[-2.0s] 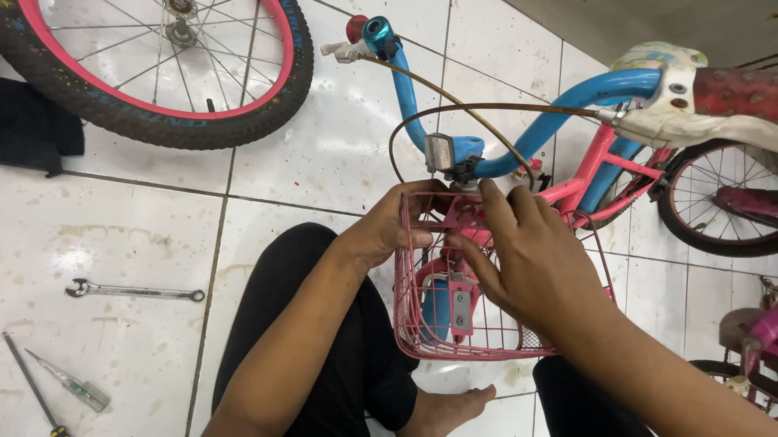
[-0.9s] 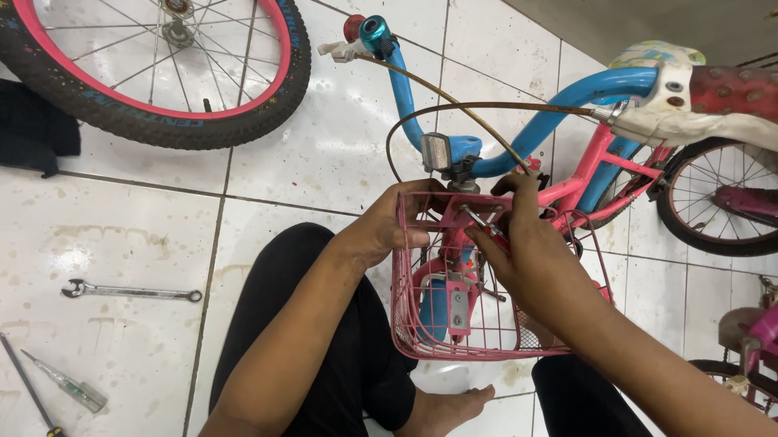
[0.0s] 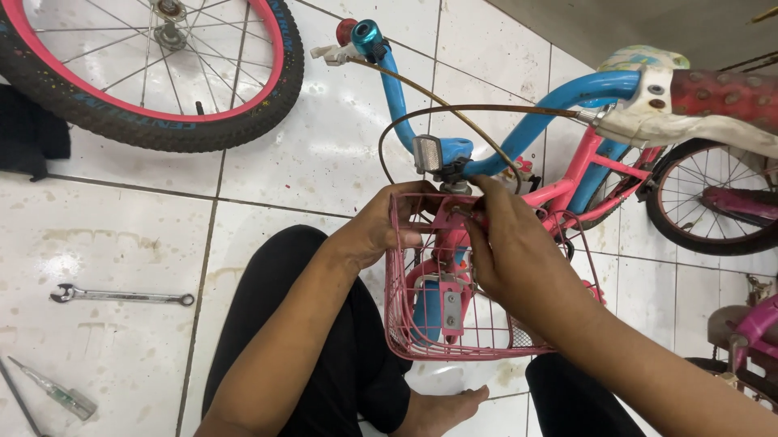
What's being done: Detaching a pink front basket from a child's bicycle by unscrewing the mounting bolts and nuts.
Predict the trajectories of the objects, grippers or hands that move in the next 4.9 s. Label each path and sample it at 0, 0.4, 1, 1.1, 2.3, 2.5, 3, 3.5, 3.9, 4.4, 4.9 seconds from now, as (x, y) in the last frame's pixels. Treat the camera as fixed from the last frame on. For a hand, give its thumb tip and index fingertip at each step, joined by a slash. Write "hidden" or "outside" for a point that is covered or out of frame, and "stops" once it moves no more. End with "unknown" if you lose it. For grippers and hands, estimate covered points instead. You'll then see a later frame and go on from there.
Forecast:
right hand: (471, 227)/(471, 180) (463, 235)/(456, 218) (451, 231)/(445, 217) (444, 233)/(454, 191) (474, 228)/(474, 201) (469, 239)/(464, 220) (491, 230)/(479, 238) (471, 240)/(474, 197) (454, 229)/(472, 231) (468, 237)/(462, 245) (443, 242)/(449, 199)

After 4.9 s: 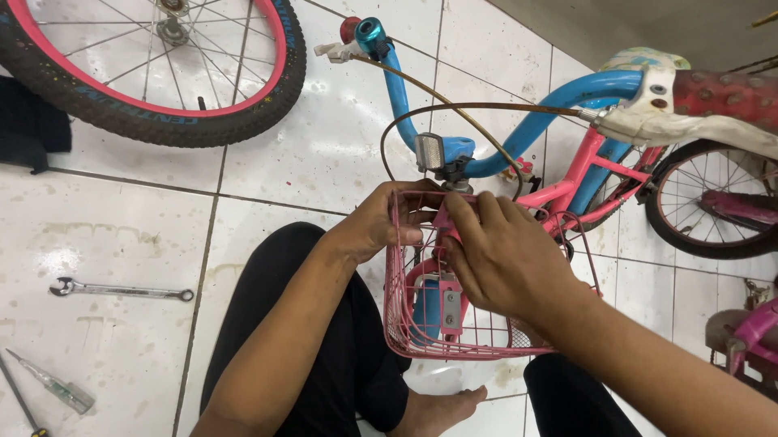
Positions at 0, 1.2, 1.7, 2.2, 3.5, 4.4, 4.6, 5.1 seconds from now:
left hand: (424, 246)/(446, 203) (423, 245)/(446, 203) (422, 243)/(446, 203) (425, 241)/(446, 202) (419, 237)/(454, 193) (415, 238)/(451, 193) (415, 234)/(448, 193) (409, 237)/(445, 196)
right hand: (444, 241)/(451, 199) (465, 237)/(449, 205) (473, 241)/(435, 233) (458, 243)/(452, 212) (471, 264)/(473, 216) (485, 258)/(466, 241) (473, 273)/(456, 233) (472, 281)/(483, 243)

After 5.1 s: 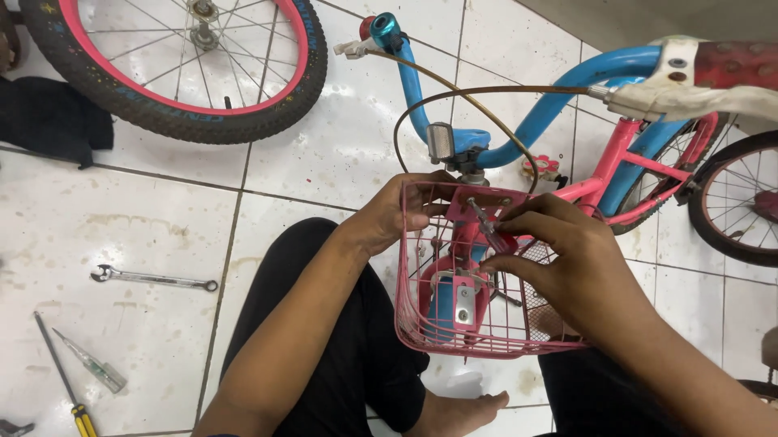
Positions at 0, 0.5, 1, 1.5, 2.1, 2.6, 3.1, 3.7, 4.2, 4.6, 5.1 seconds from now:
short red-handled screwdriver: (494, 233) (496, 219) (492, 217) (485, 221) (485, 226) (494, 234) (492, 215) (516, 207) hidden hidden hidden
left hand: (426, 228)/(464, 189) (411, 227)/(457, 189) (415, 231)/(464, 191) (415, 227)/(458, 186) (419, 230)/(457, 189) (418, 228)/(459, 187) (419, 228)/(456, 185) (419, 224)/(456, 184) (438, 227)/(460, 189) stops
right hand: (490, 272)/(501, 234) (500, 247)/(475, 224) (484, 248)/(500, 204) (501, 261)/(472, 241) (480, 259)/(496, 204) (491, 260)/(495, 228) (507, 244)/(480, 224) (514, 226)/(522, 188) (481, 200)/(488, 208) (488, 202)/(492, 199) (474, 206)/(486, 201)

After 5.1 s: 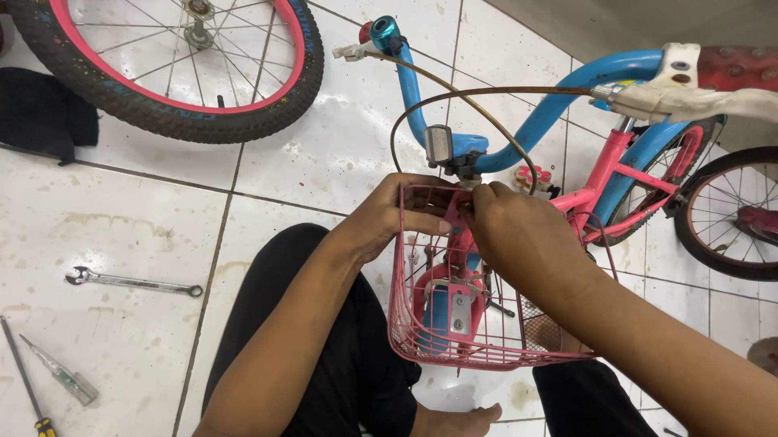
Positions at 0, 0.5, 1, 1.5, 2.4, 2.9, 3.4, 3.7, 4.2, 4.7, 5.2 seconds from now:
left hand: (448, 234)/(459, 198) (451, 231)/(459, 199) (453, 228)/(460, 198) (445, 231)/(460, 196) (439, 231)/(457, 194) (446, 230)/(462, 194) (453, 237)/(466, 195) (377, 177)/(455, 174) (452, 220)/(438, 192) (457, 205)/(445, 198) (456, 205)/(443, 201)
right hand: (476, 214)/(488, 209) (483, 209)/(481, 213) (487, 206)/(485, 213) (472, 210)/(474, 219) (478, 207)/(477, 214) (478, 208)/(480, 218) (476, 212)/(491, 214) (471, 212)/(485, 211) (466, 215)/(473, 214) (465, 217)/(477, 213) (462, 217)/(468, 215)

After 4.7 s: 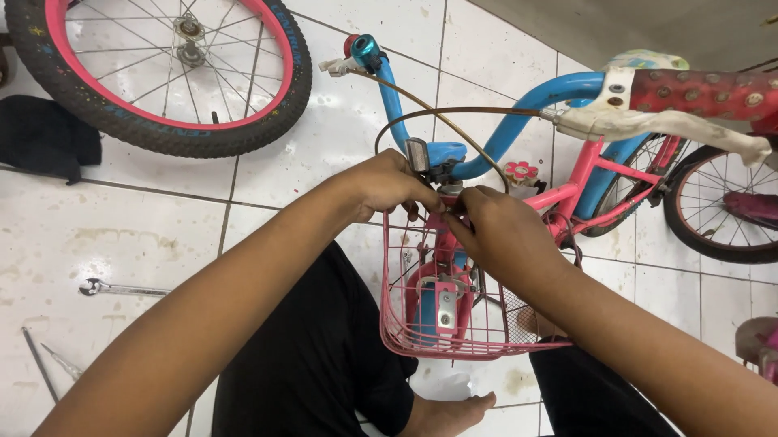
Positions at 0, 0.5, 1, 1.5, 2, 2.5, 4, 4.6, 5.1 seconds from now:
right hand: (451, 219)/(463, 214) (449, 218)/(454, 216) (454, 213)/(458, 223) (450, 218)/(460, 217) (447, 212)/(447, 220) (461, 211)/(462, 224) (450, 219)/(464, 222) (449, 220)/(463, 216) (491, 241)/(504, 227)

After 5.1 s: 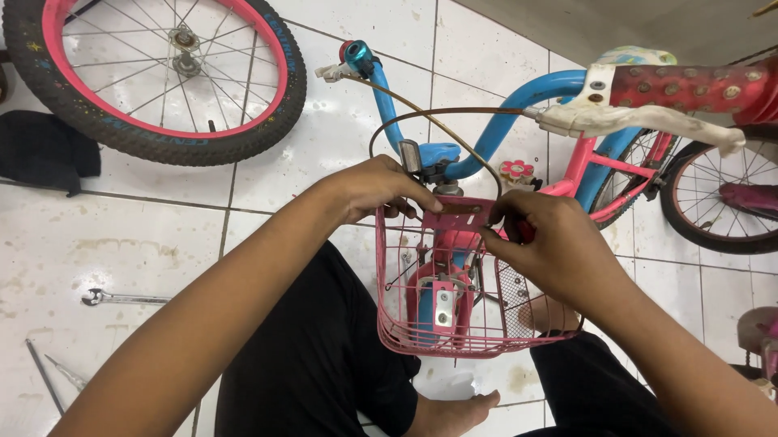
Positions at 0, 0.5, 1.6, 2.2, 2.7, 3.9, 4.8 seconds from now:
pink wire basket: (475, 279) (475, 277) (482, 276) (476, 286) (414, 265) (408, 260) (525, 284)
short red-handled screwdriver: (524, 231) (524, 234) (534, 237) (555, 229) (612, 248) hidden hidden
pink and blue child's bicycle: (563, 187) (563, 187) (563, 187) (587, 198) (559, 212) (568, 218) (603, 235)
left hand: (441, 212)/(428, 203) (389, 158)/(434, 191) (315, 172)/(320, 185) (473, 365)/(460, 325) (404, 314)/(376, 264) (410, 324)/(346, 253) (595, 357)/(611, 345)
right hand: (485, 238)/(497, 224) (487, 242)/(496, 230) (493, 249)/(508, 230) (518, 223)/(524, 220) (585, 232)/(578, 242) (503, 259)/(493, 268) (573, 329)/(569, 341)

